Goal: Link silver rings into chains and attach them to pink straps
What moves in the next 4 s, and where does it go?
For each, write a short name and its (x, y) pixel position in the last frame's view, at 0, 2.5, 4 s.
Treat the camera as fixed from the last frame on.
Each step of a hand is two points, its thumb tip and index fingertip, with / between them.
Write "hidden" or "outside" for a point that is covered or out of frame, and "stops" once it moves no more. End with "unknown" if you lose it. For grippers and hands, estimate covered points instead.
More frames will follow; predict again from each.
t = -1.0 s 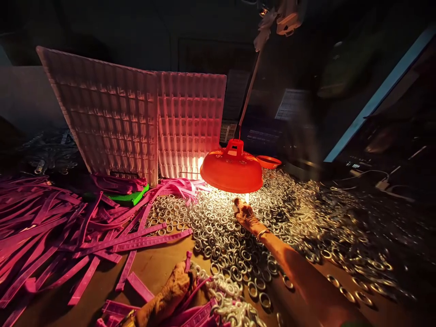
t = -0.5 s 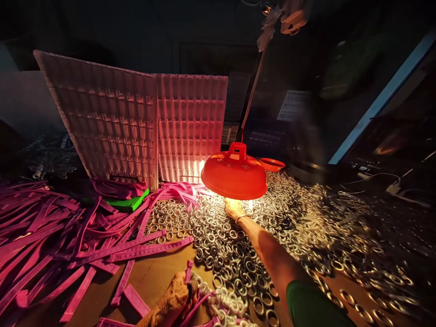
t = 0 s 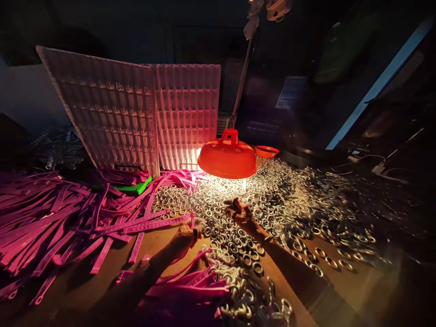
pink strap: (193, 223) (199, 245) (192, 235)
silver ring chain: (202, 228) (208, 238) (202, 227)
silver ring: (228, 203) (211, 233) hidden
left hand: (204, 230)/(200, 236) (210, 239)/(214, 238) (199, 228)/(195, 236)
right hand: (225, 207)/(223, 205) (209, 237)/(206, 236) (205, 226)/(206, 226)

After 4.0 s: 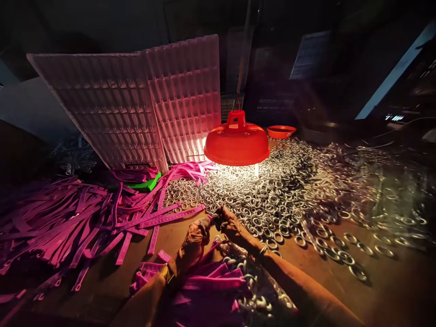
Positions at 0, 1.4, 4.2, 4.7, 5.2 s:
pink strap: (204, 227) (213, 256) hidden hidden hidden
pink strap: (173, 216) (173, 216) (205, 227) (196, 221) (192, 217)
silver ring chain: (213, 219) (230, 270) hidden hidden hidden
silver ring chain: hidden hidden (215, 238) (206, 226) (205, 219)
left hand: (210, 221)/(207, 228) (236, 285)/(232, 304) (217, 235)/(219, 235) (209, 225)/(208, 228) (208, 220)/(207, 230)
right hand: (216, 218)/(217, 218) (236, 303)/(230, 287) (219, 208)/(211, 220) (233, 176)/(236, 177) unknown

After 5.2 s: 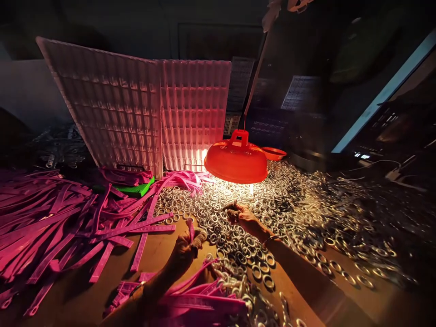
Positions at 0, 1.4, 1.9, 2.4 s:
pink strap: (191, 232) (188, 237) (193, 247) (194, 244)
left hand: (204, 236)/(202, 246) (200, 239)/(203, 243) (196, 226)/(199, 240) (209, 236)/(203, 246)

